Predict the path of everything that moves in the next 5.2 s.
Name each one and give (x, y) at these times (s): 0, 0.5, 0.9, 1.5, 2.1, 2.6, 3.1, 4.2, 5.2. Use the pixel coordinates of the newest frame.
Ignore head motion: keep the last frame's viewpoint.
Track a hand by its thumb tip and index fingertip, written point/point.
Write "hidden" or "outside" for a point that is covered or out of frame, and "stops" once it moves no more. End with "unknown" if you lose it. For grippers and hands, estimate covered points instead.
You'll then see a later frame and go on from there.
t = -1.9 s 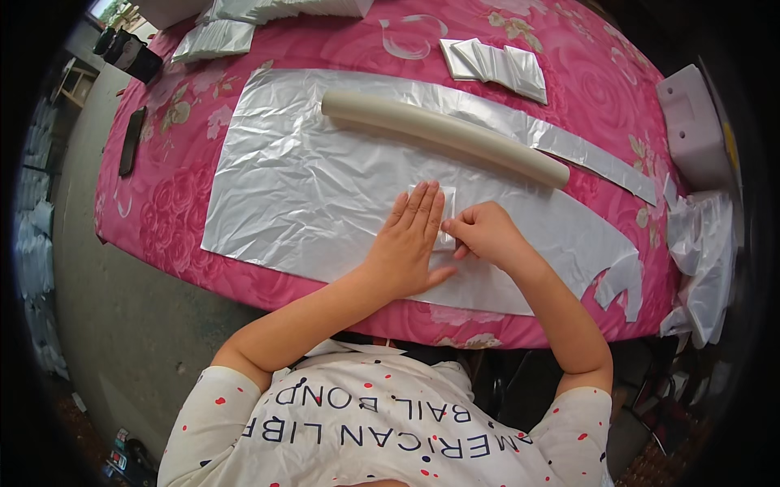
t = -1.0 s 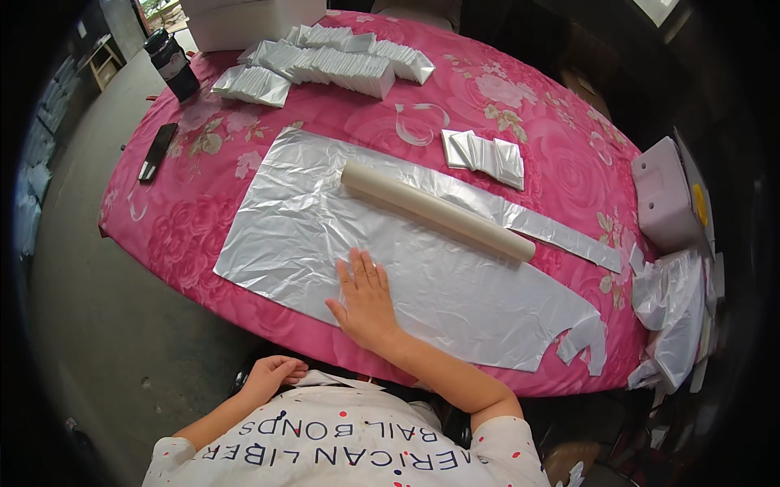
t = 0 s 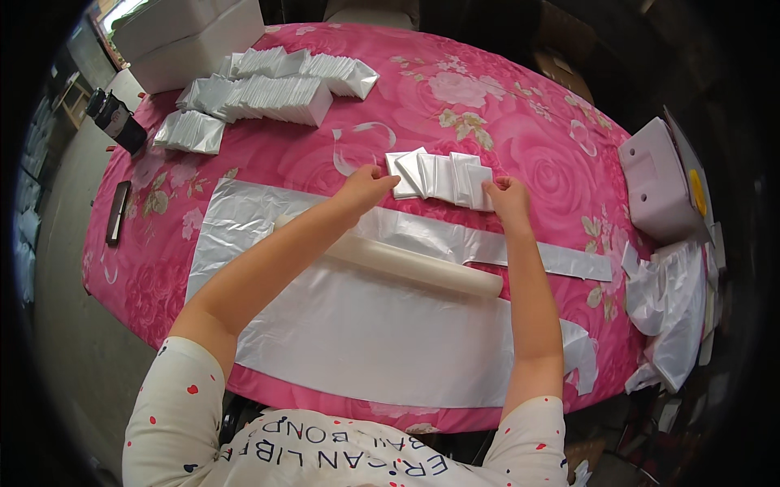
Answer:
stack of folded plastic aprons: (439, 178) (433, 158) (392, 290) (388, 309) (367, 317) (359, 317) (357, 324) (336, 114) (338, 104)
left hand: (401, 177)/(385, 172) (435, 162)/(424, 159) (401, 327)/(384, 255) (393, 328)/(382, 280) (341, 329)/(351, 302) (353, 330)/(353, 285) (345, 341)/(345, 306) (347, 128)/(320, 114) (305, 191)/(282, 159)
right hand: (484, 181)/(496, 182) (435, 166)/(443, 160) (392, 320)/(410, 255) (389, 337)/(388, 294) (380, 328)/(388, 269) (366, 338)/(376, 276) (373, 332)/(369, 292) (342, 160)/(367, 115) (351, 203)/(361, 166)

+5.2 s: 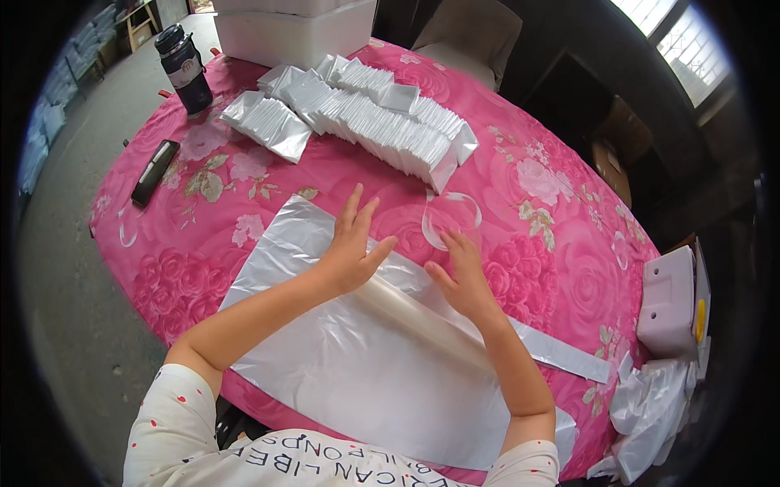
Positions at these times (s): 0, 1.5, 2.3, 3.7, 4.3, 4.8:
white plastic pipe: (422, 321) (447, 397) (450, 398) stops
thin white plastic apron: (378, 353) (378, 353) (431, 371) (439, 378) (441, 355) (403, 350)
left hand: (392, 245)/(373, 199) (445, 446)/(467, 417) (452, 445)/(468, 419) (436, 408)/(456, 380) (435, 406)/(455, 378) (441, 411)/(460, 382)
right hand: (427, 267)/(444, 232) (574, 438)/(594, 426) (562, 441)/(564, 440) (407, 471)/(421, 468) (552, 321)/(544, 314) (413, 303)/(410, 282)

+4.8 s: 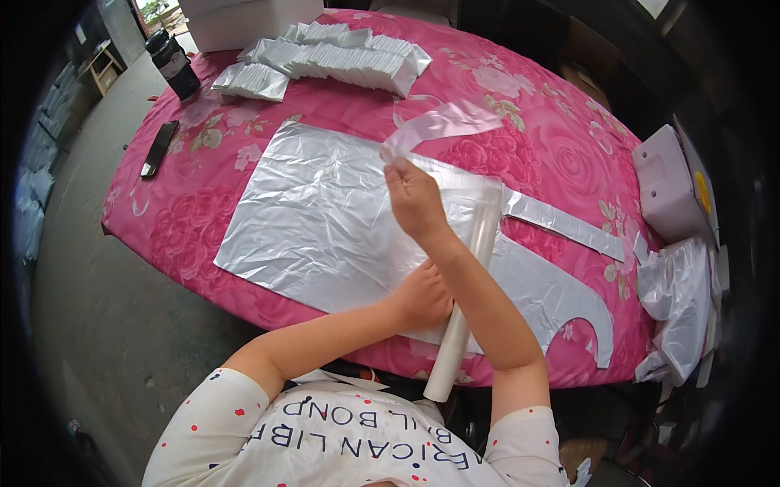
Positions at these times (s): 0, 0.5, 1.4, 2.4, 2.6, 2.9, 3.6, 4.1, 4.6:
white plastic pipe: (468, 292) (467, 293) (319, 229) (332, 209) (345, 238) (331, 306) (328, 321) (308, 350) (389, 259)
thin white plastic apron: (408, 243) (473, 260) (323, 212) (338, 187) (353, 212) (362, 271) (369, 281) (459, 242) (423, 232)
left hand: (458, 296)/(469, 260) (470, 235)/(470, 207) (224, 242)/(241, 234) (295, 293)/(310, 279) (319, 313)/(324, 307) (285, 354)/(307, 360) (273, 372)/(297, 375) (244, 384)/(263, 374) (371, 303)/(391, 273)
right hand: (398, 171)/(394, 160) (457, 280)/(462, 249) (311, 244)/(304, 219) (293, 206)/(311, 190) (333, 207)/(348, 195) (430, 188)/(427, 189) (440, 203)/(447, 214) (524, 183)/(525, 193) (455, 170)/(461, 177)

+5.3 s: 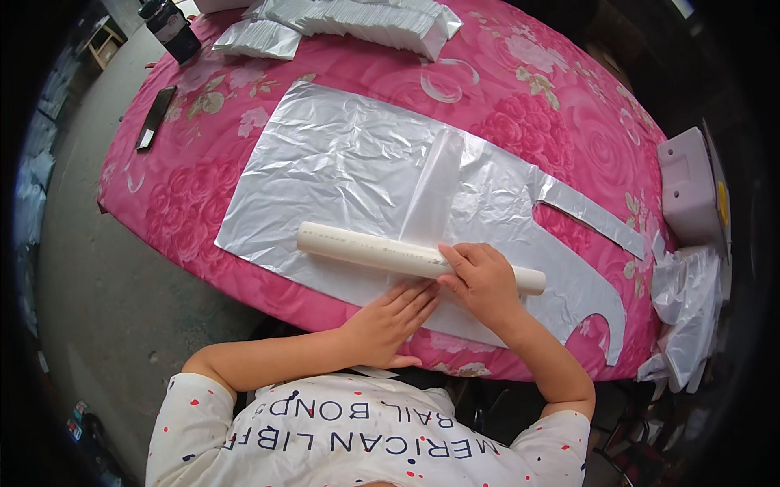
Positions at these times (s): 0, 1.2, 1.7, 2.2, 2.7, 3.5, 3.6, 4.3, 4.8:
white plastic pipe: (422, 261) (452, 170) (453, 177) stops
thin white plastic apron: (424, 225) (416, 249) (417, 256) (428, 220) (432, 220) (416, 261) (415, 265) (419, 236) (423, 237)
left hand: (424, 361)/(433, 298) (377, 334)/(406, 324) (382, 300)/(412, 274) (407, 256)/(409, 212) (415, 287)/(423, 235) (389, 296)/(413, 280) (390, 296)/(413, 278) (400, 242)/(387, 188) (440, 284)/(430, 214)
right hand: (445, 277)/(449, 245) (465, 226)/(453, 196) (430, 290)/(417, 269) (437, 242)/(439, 254) (437, 253)/(445, 226) (435, 285)/(426, 275) (434, 289)/(425, 279) (431, 242)/(438, 257) (434, 242)/(438, 260)

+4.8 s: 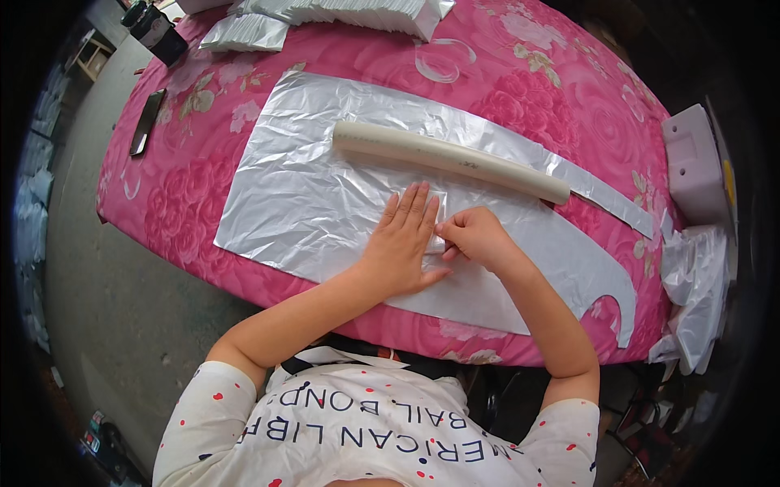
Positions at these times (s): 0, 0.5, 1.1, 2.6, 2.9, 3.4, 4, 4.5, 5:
white plastic pipe: (453, 158) (453, 158) (453, 158) (453, 158) (453, 158) (453, 158) (453, 163) (460, 245) (482, 251)
thin white plastic apron: (427, 223) (426, 231) (303, 320) (336, 344) (341, 344) (372, 231) (473, 77) stops
thin white plastic apron: (384, 201) (384, 201) (384, 201) (384, 201) (384, 201) (384, 201) (384, 201) (384, 201) (457, 214)
left hand: (447, 270)/(433, 198) (442, 270)/(423, 195) (307, 329)/(317, 331) (323, 355)/(328, 338) (321, 348)/(330, 339) (323, 299)/(323, 263) (342, 305)/(343, 264) (463, 309)/(472, 247) (491, 311)/(502, 261)
right hand: (439, 227)/(444, 245) (434, 228)/(438, 215) (293, 322)/(278, 299) (394, 249)/(391, 248) (375, 284)/(371, 273) (401, 222)/(394, 204) (478, 160)/(489, 130) (470, 301)/(482, 265) (620, 306)/(625, 299)

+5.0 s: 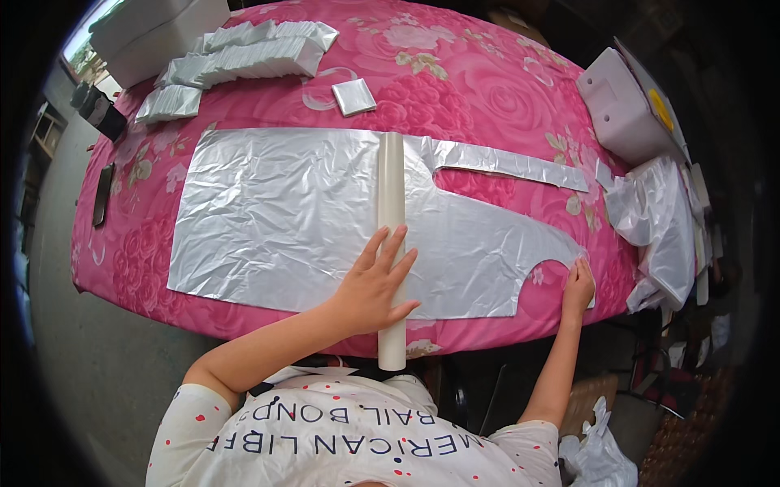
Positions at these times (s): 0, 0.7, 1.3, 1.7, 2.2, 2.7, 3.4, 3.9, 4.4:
white plastic pipe: (391, 250) (385, 251) (410, 255) (414, 257) (415, 257) (415, 257) (419, 255) (390, 255) (243, 237)
thin white plastic apron: (366, 223) (360, 239) (364, 229) (365, 228) (368, 224) (368, 222) (372, 227) (386, 222) (275, 217)
left hand: (414, 303)/(411, 253) (274, 247)/(278, 244) (373, 259)/(380, 220) (397, 282)/(400, 236) (396, 286)/(401, 236) (399, 288)/(400, 238) (380, 201)/(383, 179) (315, 146)/(338, 154) (171, 298)/(180, 280)
right hand: (574, 267)/(578, 259) (391, 338)/(401, 325) (407, 358)/(422, 358) (414, 299)/(429, 312) (532, 154)/(522, 143) (425, 113)/(411, 95) (401, 266)/(398, 230) (371, 287)/(358, 235) (228, 255)/(217, 227)

